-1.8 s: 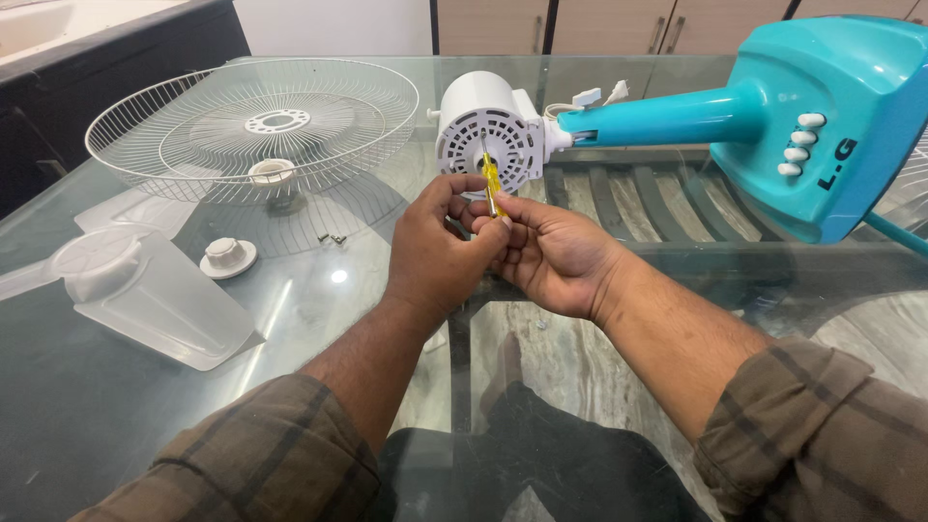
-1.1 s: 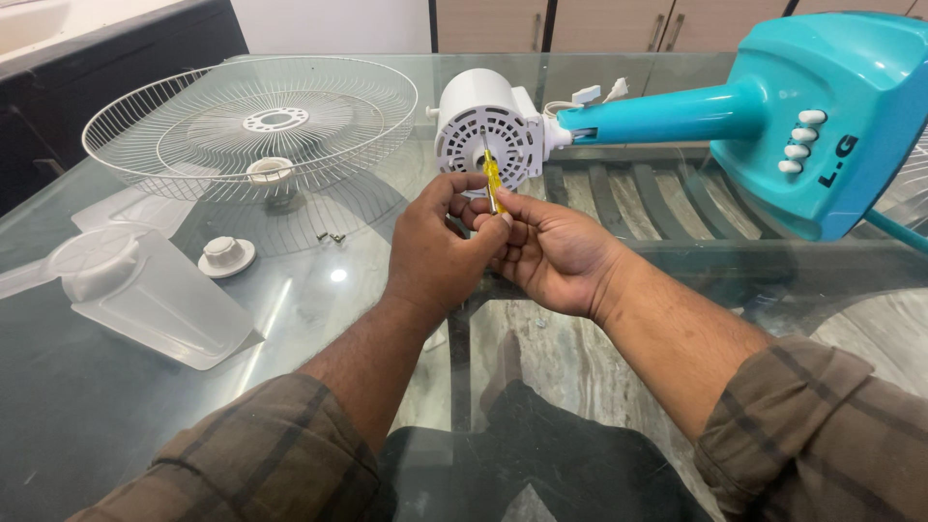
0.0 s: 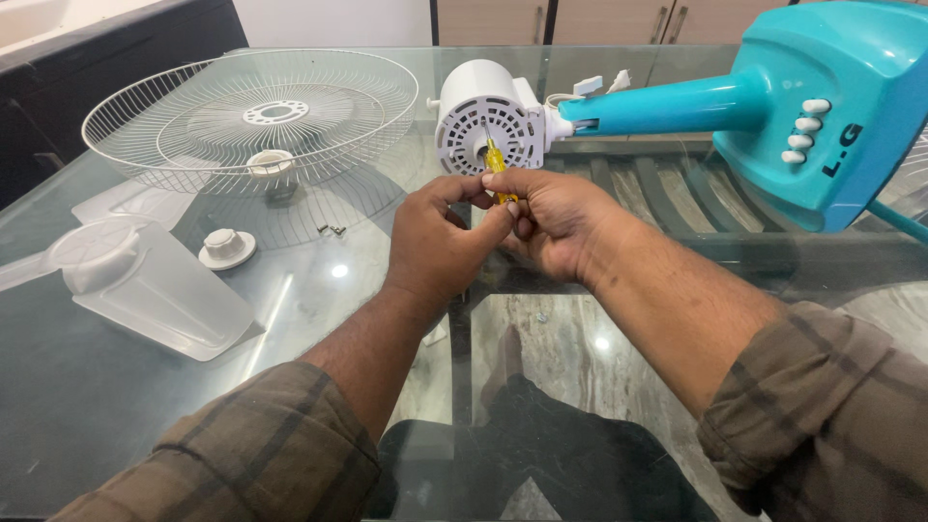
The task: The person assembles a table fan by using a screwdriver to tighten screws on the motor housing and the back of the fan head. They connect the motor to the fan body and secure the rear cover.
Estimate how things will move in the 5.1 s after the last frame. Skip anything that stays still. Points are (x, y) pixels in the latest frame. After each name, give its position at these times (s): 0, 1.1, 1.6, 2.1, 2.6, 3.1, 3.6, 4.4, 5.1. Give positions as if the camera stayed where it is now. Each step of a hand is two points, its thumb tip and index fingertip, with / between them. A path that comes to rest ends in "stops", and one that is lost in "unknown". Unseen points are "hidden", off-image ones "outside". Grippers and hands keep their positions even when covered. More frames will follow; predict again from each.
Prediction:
left hand: (509, 214)/(497, 193) (502, 216)/(495, 172) (521, 219)/(494, 166) (515, 217)/(500, 171) (518, 211)/(498, 161) (517, 204)/(485, 146) (522, 229)/(504, 167) (513, 219)/(494, 166) (515, 221)/(498, 168)
right hand: (489, 174)/(482, 183) (493, 189)/(518, 208) (491, 175)/(512, 193) (483, 173)/(521, 188) (518, 139)/(491, 175) (534, 170)/(491, 164) (516, 170)/(490, 177) (498, 190)/(499, 203) (509, 169)/(509, 204)

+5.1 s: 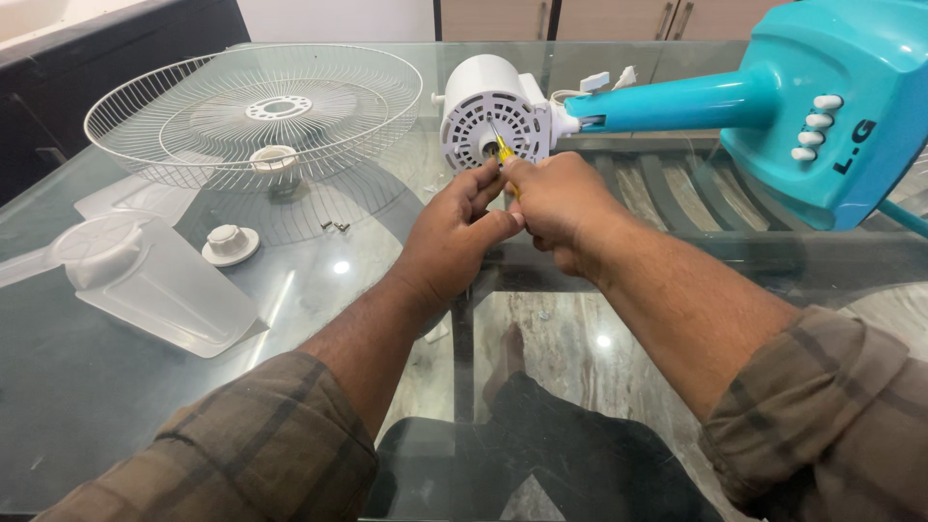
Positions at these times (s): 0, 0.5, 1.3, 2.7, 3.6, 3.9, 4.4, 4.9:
left hand: (517, 216)/(500, 163) (510, 216)/(507, 159) (505, 214)/(501, 164) (520, 204)/(497, 134) (523, 208)/(508, 151) (520, 212)/(501, 151) stops
right hand: (511, 164)/(511, 199) (523, 148)/(506, 174) (508, 164)/(528, 149) (519, 165)/(510, 174) (510, 161)/(491, 184) (508, 164)/(493, 184) (509, 161)/(490, 184) (517, 159)/(498, 183)

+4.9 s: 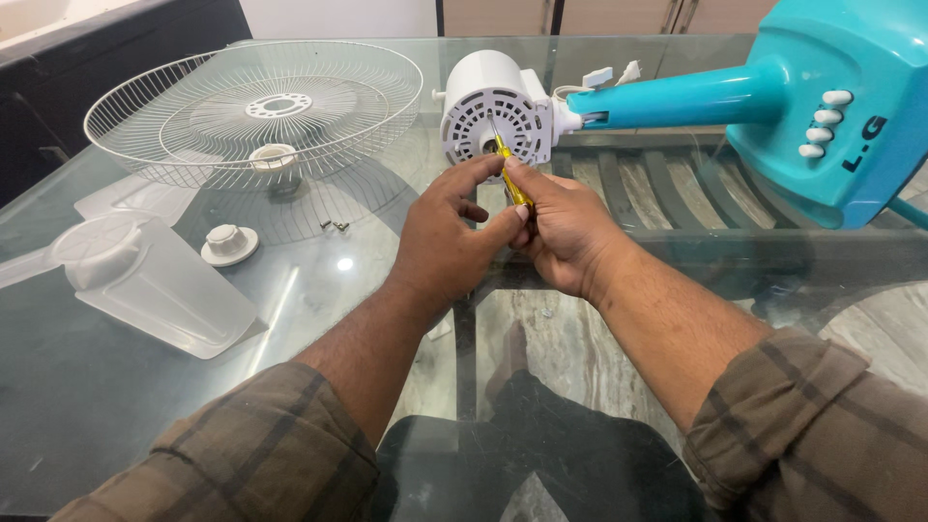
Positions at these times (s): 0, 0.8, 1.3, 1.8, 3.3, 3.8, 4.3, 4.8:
yellow-handled screwdriver: (508, 162) (504, 163) (503, 162) (500, 157) (507, 160) (546, 166) (517, 170) (518, 173)
left hand: (519, 216)/(503, 157) (525, 214)/(502, 158) (517, 208)/(495, 165) (521, 224)/(504, 169) (518, 225)/(495, 160) (482, 164)/(507, 181) (497, 165)/(497, 189) (491, 170)/(494, 188)
right hand: (518, 158)/(498, 182) (518, 150)/(493, 183) (526, 173)/(496, 179) (519, 166)/(500, 184) (503, 176)/(502, 180) (541, 174)/(523, 170) (518, 173)/(502, 196) (516, 171)/(509, 197)

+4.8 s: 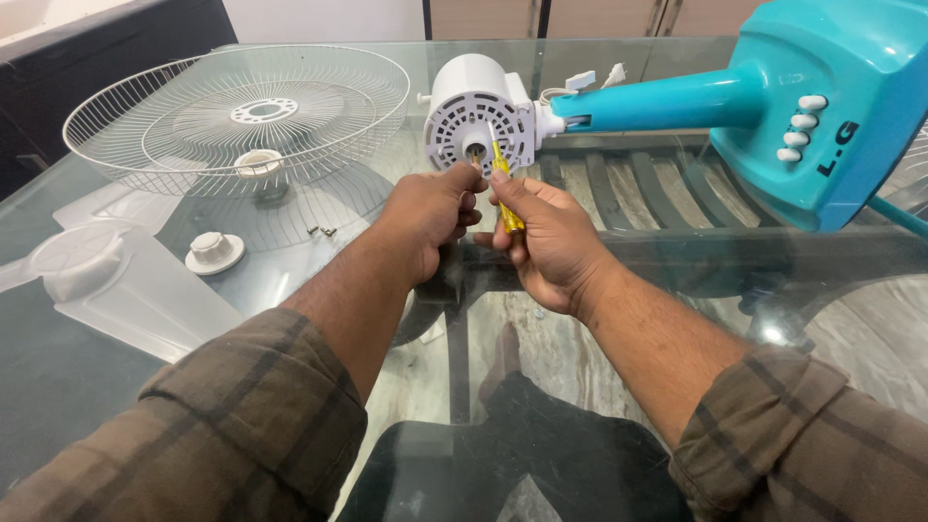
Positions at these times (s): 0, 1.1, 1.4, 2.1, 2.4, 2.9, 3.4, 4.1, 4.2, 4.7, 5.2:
yellow-handled screwdriver: (502, 174) (554, 168) (548, 181) (497, 186) (436, 169) (427, 147) (464, 159) (379, 162) (359, 166) (356, 194) (353, 201)
left hand: (476, 172)/(479, 189) (475, 186)/(462, 170) (476, 189)/(459, 171) (512, 214)/(497, 210) (458, 185)/(443, 203) (471, 192)/(430, 172) (495, 212)/(462, 180) (389, 171)/(370, 167) (363, 178)/(327, 130) (388, 221)/(370, 215) (387, 219)/(363, 212)
right hand: (500, 172)/(494, 198) (533, 144)/(535, 209) (568, 146)/(534, 198) (509, 171)/(469, 178) (502, 200)/(517, 179) (779, 179)/(910, 136) (778, 175)/(861, 166) (617, 212)/(641, 180) (616, 211)/(643, 179) (603, 226)/(627, 198) (599, 226)/(620, 205)

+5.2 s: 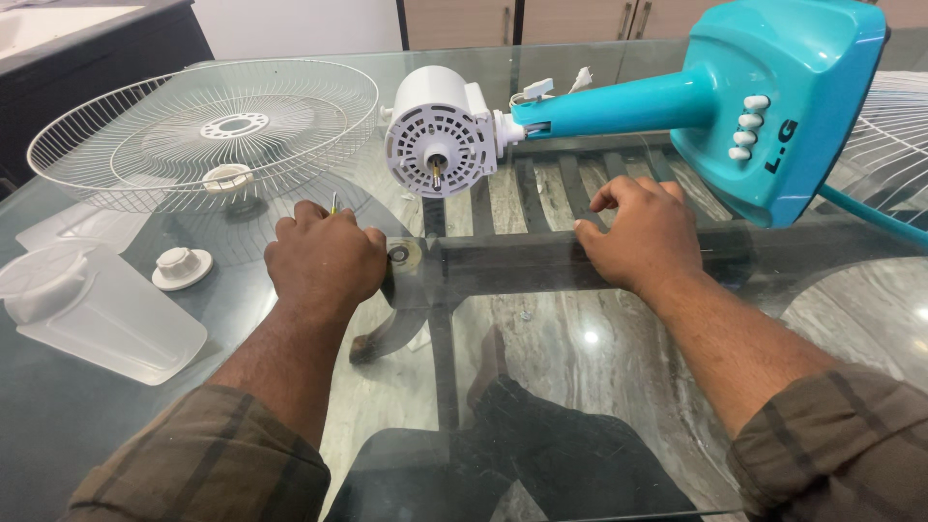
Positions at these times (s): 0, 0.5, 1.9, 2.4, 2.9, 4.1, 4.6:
yellow-handled screwdriver: (332, 218) hidden (321, 241) stops
teal table fan body with white motor: (632, 104) (632, 104) (638, 114) (639, 127) (641, 135) stops
left hand: (369, 233)/(345, 227) (409, 191)/(401, 187) (455, 215)/(462, 236) (446, 235)/(440, 271) (474, 204)/(441, 135) stops
right hand: (580, 231)/(601, 209) (589, 209)/(605, 212) (591, 214)/(614, 186) (532, 177)/(574, 123) (517, 205)/(504, 123) (533, 197)/(522, 139) (551, 192)/(535, 109)

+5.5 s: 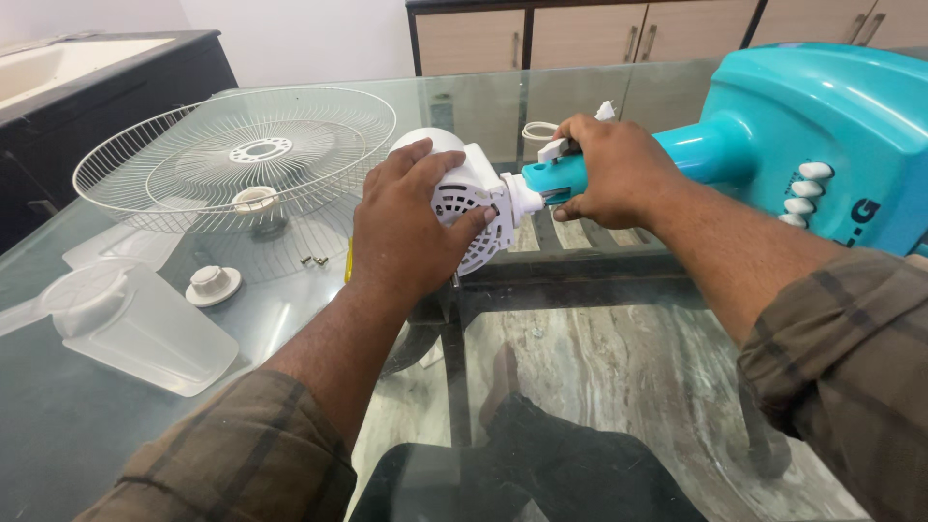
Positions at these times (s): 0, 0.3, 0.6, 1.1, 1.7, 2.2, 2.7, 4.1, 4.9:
left hand: (485, 219)/(456, 162) (485, 219)/(456, 162) (488, 221)/(458, 161) (492, 218)/(462, 161) (475, 242)/(458, 178) (475, 247)/(410, 144) (474, 250)/(411, 143) (476, 246)/(409, 140) (477, 231)/(393, 155)
right hand: (560, 222)/(564, 137) (562, 223)/(567, 138) (534, 197)/(569, 131) (533, 161)/(576, 154) (533, 170)/(576, 158) (534, 168)/(579, 168) (542, 168)/(568, 165) (555, 167)/(534, 150) (540, 175)/(541, 158)

